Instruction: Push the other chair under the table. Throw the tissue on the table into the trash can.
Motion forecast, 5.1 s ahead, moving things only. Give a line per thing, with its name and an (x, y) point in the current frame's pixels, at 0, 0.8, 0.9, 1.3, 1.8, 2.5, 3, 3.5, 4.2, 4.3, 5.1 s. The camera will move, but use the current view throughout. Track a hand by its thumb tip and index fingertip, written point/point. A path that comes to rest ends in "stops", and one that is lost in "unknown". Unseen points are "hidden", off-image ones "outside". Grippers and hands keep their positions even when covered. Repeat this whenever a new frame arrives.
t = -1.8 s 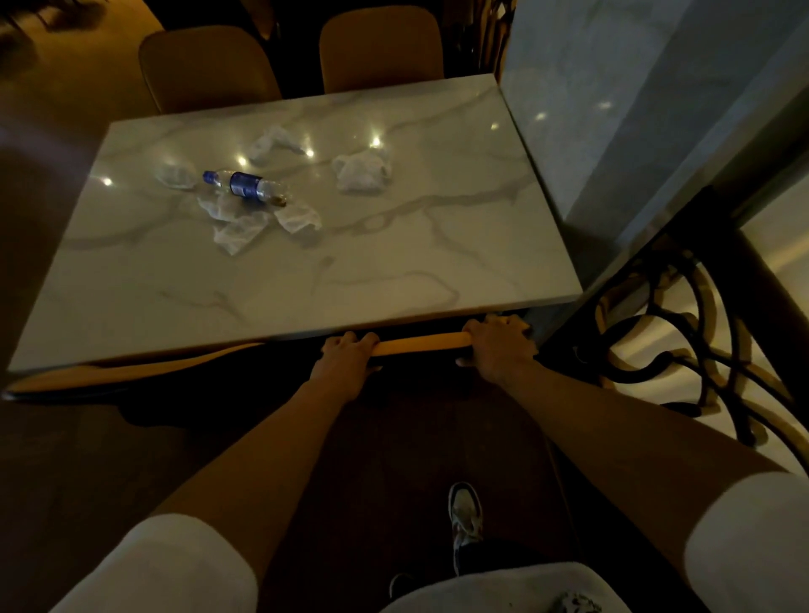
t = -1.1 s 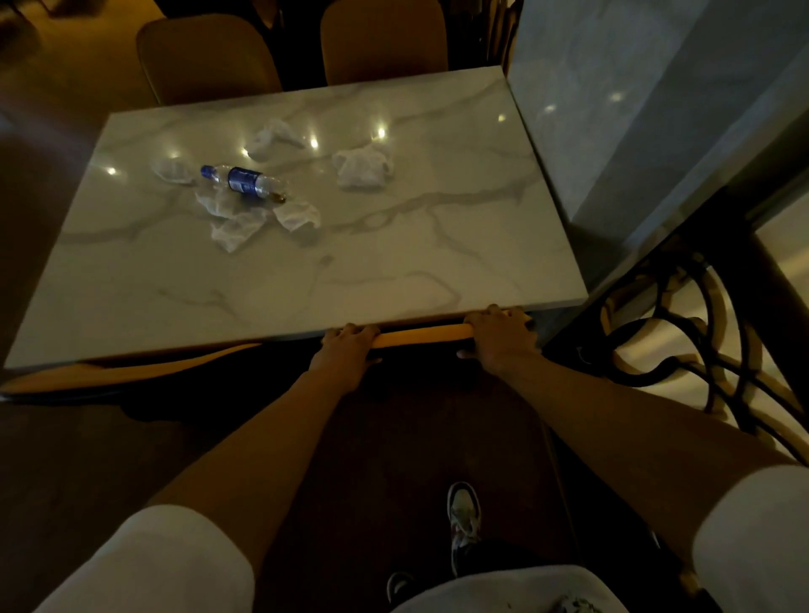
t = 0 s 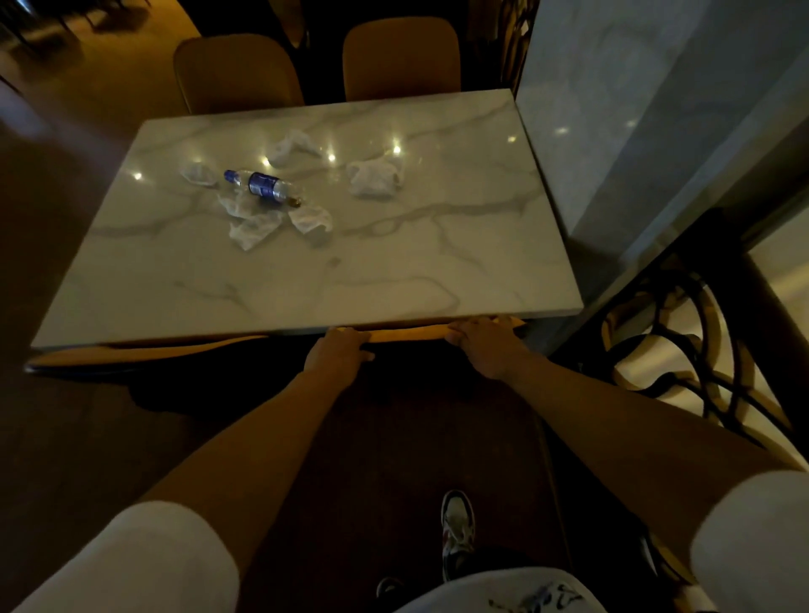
left hand: (370, 352)/(366, 338) (248, 396)/(230, 364) (202, 415)/(182, 384) outside outside outside outside (10, 148)/(31, 140) (91, 137)/(117, 137) (97, 142)/(123, 144) (177, 158)/(199, 156)
right hand: (461, 340)/(447, 326) (292, 363)/(303, 335) (250, 376)/(260, 342) (0, 443)/(29, 392) outside outside outside/(21, 220) (49, 185)/(86, 193) (73, 190)/(96, 206) (72, 196)/(95, 213) (175, 211)/(194, 222)

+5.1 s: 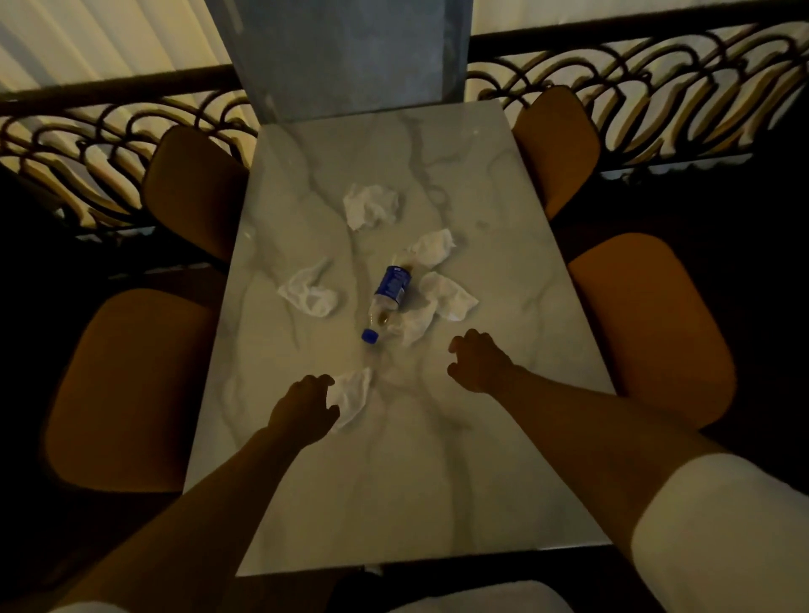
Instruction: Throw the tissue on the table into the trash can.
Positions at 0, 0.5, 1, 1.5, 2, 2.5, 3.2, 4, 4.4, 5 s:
crumpled white tissue: (349, 396) (357, 390) (326, 392) hidden hidden hidden hidden hidden hidden hidden
twisted white tissue: (308, 292) (308, 292) (308, 292) (307, 286) (324, 312) (350, 260) hidden hidden hidden hidden
large crumpled white tissue: (370, 205) (370, 205) (370, 205) (370, 205) (370, 205) (370, 205) (368, 218) (356, 263) (366, 276) (346, 290)
crumpled white tissue: (431, 248) (431, 248) (431, 248) (431, 248) (431, 248) (432, 247) (421, 240) (398, 237) (405, 233) (398, 272)
crumpled white tissue: (411, 324) (411, 324) (398, 327) (419, 340) hidden hidden hidden hidden hidden hidden
left hand: (338, 405)/(329, 381) (362, 410)/(348, 381) (322, 394)/(318, 396) (333, 323)/(331, 320) (338, 330)/(324, 308) (343, 266)/(341, 261) (357, 239)/(355, 240) (351, 272)/(342, 269) (361, 284)/(353, 281) (341, 290)/(339, 297)
right hand: (449, 365)/(456, 348) (431, 359)/(440, 330) (391, 341)/(405, 312) (431, 329)/(431, 312) (435, 314)/(447, 298) (437, 257)/(443, 253) (422, 233)/(427, 219) (394, 237)/(404, 231) (401, 237)/(408, 217) (401, 272)/(407, 267)

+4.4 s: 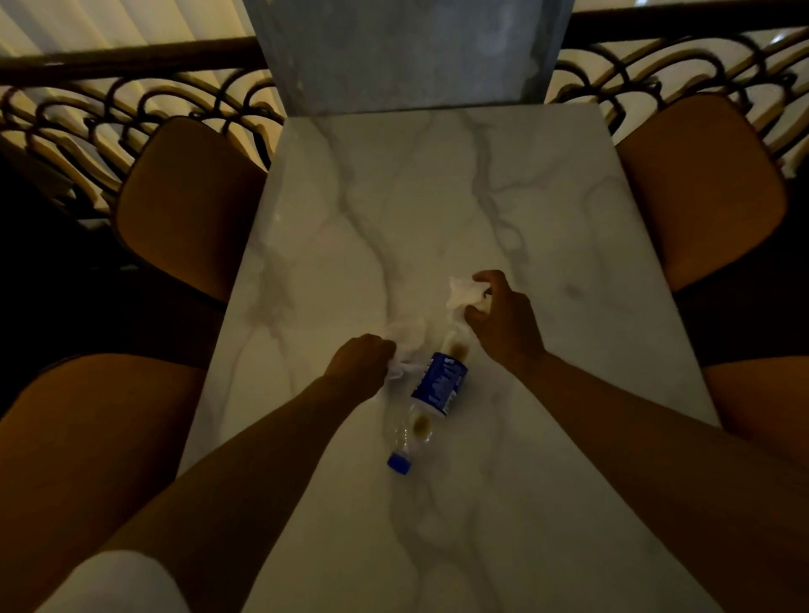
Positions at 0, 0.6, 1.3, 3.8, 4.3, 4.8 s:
large crumpled white tissue: (404, 349) (377, 398) (373, 549) outside hidden hidden
crumpled white tissue: (466, 297) (457, 372) (499, 567) outside hidden hidden
left hand: (398, 366)/(387, 357) (370, 406)/(366, 418) (351, 595)/(342, 600) outside outside outside
right hand: (464, 311)/(476, 281) (466, 388)/(475, 374) outside/(531, 610) outside outside outside

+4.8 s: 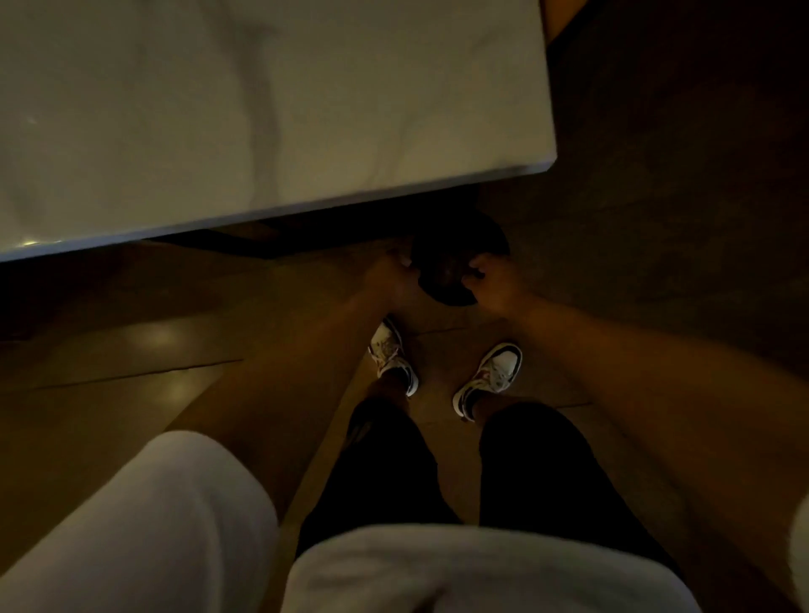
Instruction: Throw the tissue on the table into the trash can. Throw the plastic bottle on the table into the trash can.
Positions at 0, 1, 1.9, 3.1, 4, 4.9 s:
plastic bottle with blue label and cap: outside outside outside outside outside (538, 229)
left hand: (412, 274)/(404, 265) (86, 84)/(92, 94) outside outside outside (447, 186)/(477, 166)
right hand: (465, 274)/(472, 266) (182, 11)/outside outside outside outside (491, 275)/(558, 221)

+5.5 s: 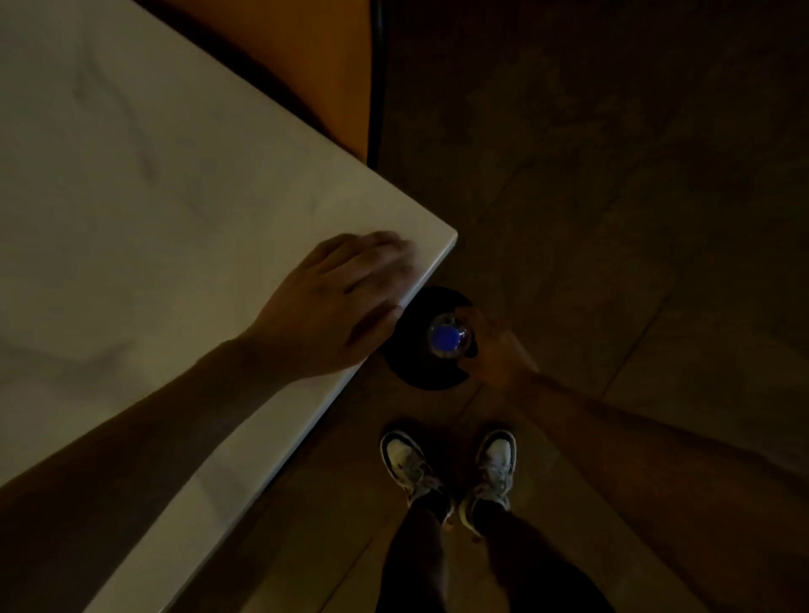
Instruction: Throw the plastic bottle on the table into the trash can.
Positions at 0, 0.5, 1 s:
plastic bottle with blue label and cap: (449, 337) (432, 342) hidden
right hand: (461, 363)/(457, 315) (431, 357)/(437, 328) (440, 348)/(444, 330)

